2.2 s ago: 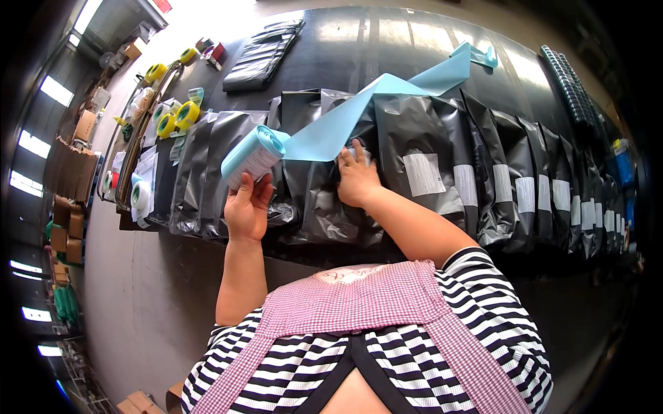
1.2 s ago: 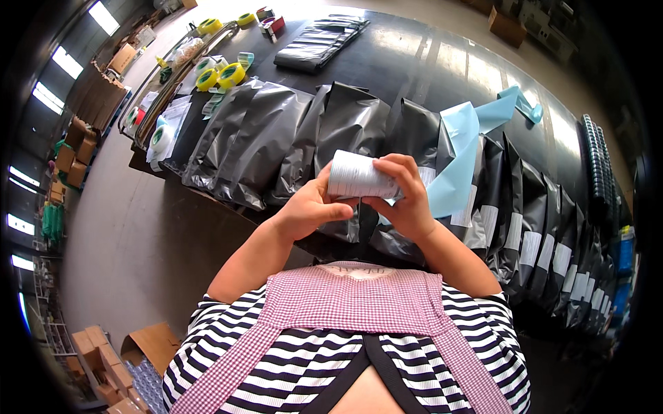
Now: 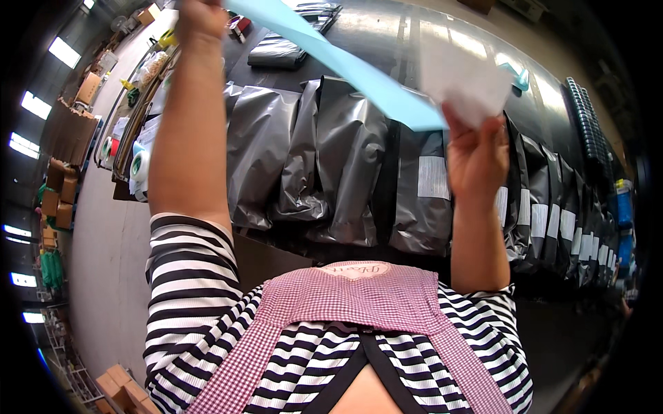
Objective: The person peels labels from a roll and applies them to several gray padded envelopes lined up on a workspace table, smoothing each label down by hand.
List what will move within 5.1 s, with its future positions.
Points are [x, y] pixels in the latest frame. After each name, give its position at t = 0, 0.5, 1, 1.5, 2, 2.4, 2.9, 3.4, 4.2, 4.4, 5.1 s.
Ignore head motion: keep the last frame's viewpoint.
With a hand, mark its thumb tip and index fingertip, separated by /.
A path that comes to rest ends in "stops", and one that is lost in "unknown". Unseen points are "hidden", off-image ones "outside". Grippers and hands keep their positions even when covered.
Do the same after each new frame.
label roll with blue backing: [348, 178] [337, 170] [316, 167] [277, 139] [277, 148] [312, 164] [304, 154] [283, 158] [271, 170] [270, 170] [282, 159]
long blue backing strip: [368, 83] [358, 73] [382, 79] [384, 80] [381, 80] [388, 80] [385, 86] [381, 77] [317, 82] [321, 80] [350, 75]
white printed label: [461, 78] [382, 172] [420, 159] [362, 140] [353, 172] [353, 173] [358, 173] [395, 160] [358, 165] stops
white printed label: hidden hidden hidden hidden hidden hidden hidden hidden [268, 162] [270, 164] [313, 104]
gray padded envelope: [350, 162] [350, 162] [350, 162] [350, 162] [350, 162] [350, 162] [356, 170] [381, 163] [362, 159] stops
left hand: outside [335, 176]/[330, 168] [299, 173]/[308, 165] [257, 159]/[278, 143] [257, 170]/[276, 155] [289, 176]/[307, 163] [283, 163]/[296, 155] [257, 158]/[276, 149] [277, 191]/[282, 180] [275, 195]/[277, 182] [270, 169]/[272, 159]
right hand: [491, 119]/[469, 101] [408, 174]/[381, 170] [443, 163]/[422, 158] [369, 169]/[367, 149] [359, 197]/[353, 180] [352, 191]/[349, 170] [347, 209]/[342, 195] [375, 194]/[377, 176] [282, 188]/[276, 170] [280, 185]/[279, 168] [336, 87]/[335, 95]

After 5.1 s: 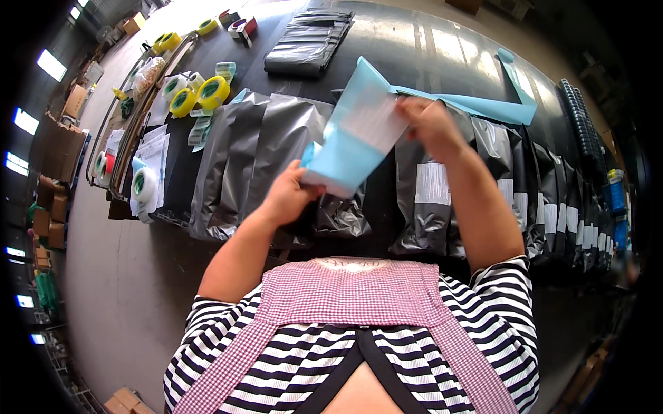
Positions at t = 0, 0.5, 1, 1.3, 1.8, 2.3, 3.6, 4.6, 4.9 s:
label roll with blue backing: [331, 176] [342, 201] [374, 211] [367, 101] [342, 108] [300, 139] [249, 139] [295, 194] [304, 186]
long blue backing strip: [404, 91] [398, 88] [418, 90] [433, 92] [430, 91] [402, 86] [379, 87] [367, 96] [370, 89]
white printed label: [373, 120] [425, 134] [458, 145] [427, 177] [437, 170] [365, 172] [357, 176] [384, 176] [384, 176]
gray padded envelope: [344, 202] [344, 202] [344, 202] [344, 202] [344, 202] [344, 202] [363, 175] [383, 170] [383, 170]
left hand: [319, 187]/[320, 176] [337, 207]/[338, 200] [359, 223]/[363, 205] [348, 111]/[357, 106] [327, 122]/[333, 115] [279, 151]/[292, 140] [231, 164]/[249, 143] [256, 192]/[280, 184] [310, 212]/[310, 199]
right hand: [401, 105]/[394, 112] [450, 149]/[434, 144] [482, 167]/[465, 156] [437, 185]/[396, 182] [461, 184]/[439, 173] [371, 193]/[366, 177] [355, 205]/[354, 187] [315, 227]/[295, 217] [316, 211]/[305, 177]

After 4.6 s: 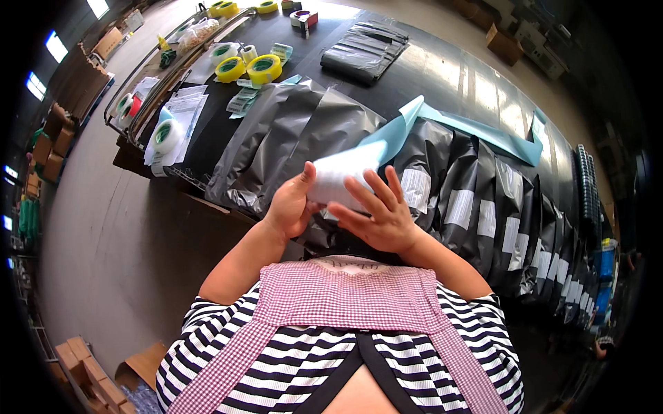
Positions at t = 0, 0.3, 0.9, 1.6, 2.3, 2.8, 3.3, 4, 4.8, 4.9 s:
label roll with blue backing: [340, 181] [351, 176] [342, 175] [266, 96] [272, 108] [250, 116] [258, 151] [264, 150] [249, 140] [247, 138]
long blue backing strip: [430, 113] [433, 108] [433, 109] [391, 98] [390, 99] [376, 94] [341, 86] [357, 86] [361, 112] [362, 112]
white printed label: hidden [348, 175] [346, 166] [330, 167] [335, 178] [384, 183] [365, 168] stops
white printed label: hidden hidden hidden hidden hidden hidden [258, 149] [263, 137] [295, 158] [296, 158]
gray padded envelope: [326, 140] [326, 140] [326, 140] [326, 140] [324, 172] [375, 180] [364, 166] stops
left hand: [306, 168]/[325, 169] [349, 202]/[350, 190] [337, 199]/[336, 192] [254, 104]/[264, 104] [256, 115]/[268, 117] [237, 124]/[249, 123] [233, 140]/[258, 145] [258, 171]/[264, 160] [244, 143]/[252, 144] [242, 143]/[251, 144]
right hand: [352, 217]/[343, 200] [355, 202]/[359, 167] [363, 180]/[360, 172] [324, 189]/[328, 175] [312, 178]/[323, 155] [362, 183]/[368, 160] [265, 170]/[260, 143] [269, 158]/[270, 145] [292, 181]/[292, 162] [292, 181]/[292, 163]

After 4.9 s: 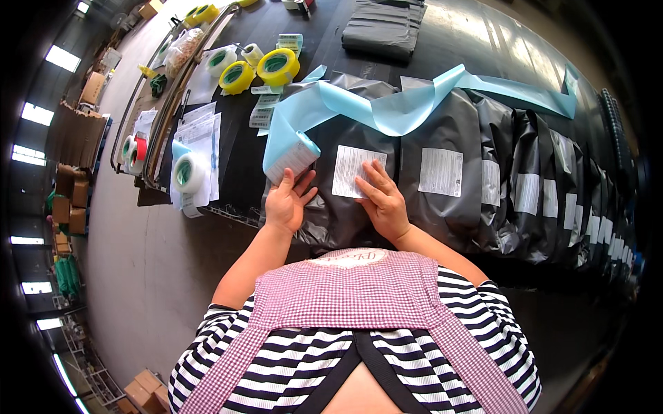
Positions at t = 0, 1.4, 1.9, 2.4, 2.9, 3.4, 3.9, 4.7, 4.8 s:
label roll with blue backing: [292, 158] [287, 151] [293, 179] [290, 177] [242, 121] [239, 126] [235, 131] [236, 194] [234, 195]
long blue backing strip: [420, 103] [415, 109] [391, 125] [396, 126] [355, 113] [363, 119] [372, 128] [342, 129] [319, 117]
white printed label: [358, 172] [382, 165] [389, 165] stops
white printed label: hidden hidden [292, 174] [294, 165] [344, 93] [298, 175] [301, 173] hidden hidden
gray padded envelope: [354, 169] [351, 167] [331, 167] stops
left hand: [290, 168]/[297, 162] [262, 158]/[276, 155] [290, 207]/[299, 196] [287, 204]/[293, 194] [240, 134]/[246, 133] unknown
right hand: [360, 199]/[357, 180] [355, 177]/[351, 161] [289, 209]/[286, 175] [297, 204]/[291, 177] [333, 141]/[325, 121] [295, 210]/[289, 185] [287, 193]/[286, 173] [243, 195]/[251, 177] [235, 188]/[243, 182]

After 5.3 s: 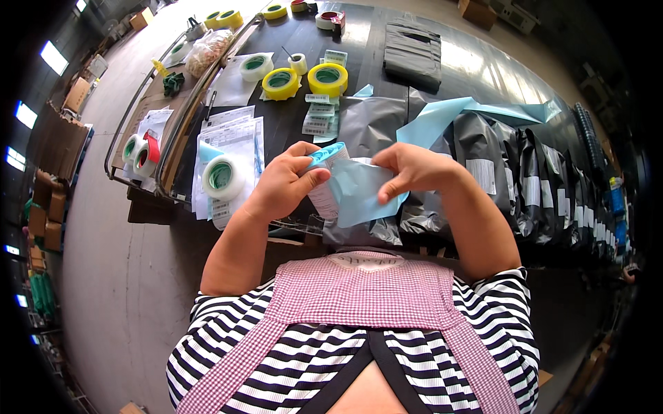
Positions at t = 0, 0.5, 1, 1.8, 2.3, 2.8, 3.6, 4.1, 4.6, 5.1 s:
label roll with blue backing: [326, 179] [279, 164] [282, 141] [278, 137] stops
long blue backing strip: [430, 123] [429, 138] [471, 189] [526, 234] [533, 301] [474, 354] [278, 328] [201, 226] [241, 236] [241, 236]
left hand: [328, 175]/[323, 177] [284, 166]/[272, 162] [285, 144]/[265, 138] [512, 178]/[495, 137] [485, 331]/[496, 337] [504, 320]/[528, 292] [285, 307]/[293, 296] [252, 211]/[245, 210] [286, 252]/[285, 247] [375, 180]/[379, 159]
right hand: [372, 195]/[372, 183] [495, 195]/[500, 190] [478, 302]/[475, 301] [443, 370]/[441, 365] [530, 339]/[518, 311] [448, 346]/[442, 335] [300, 318]/[302, 297] [347, 325]/[348, 316] [373, 325]/[374, 313] [445, 199]/[448, 180]

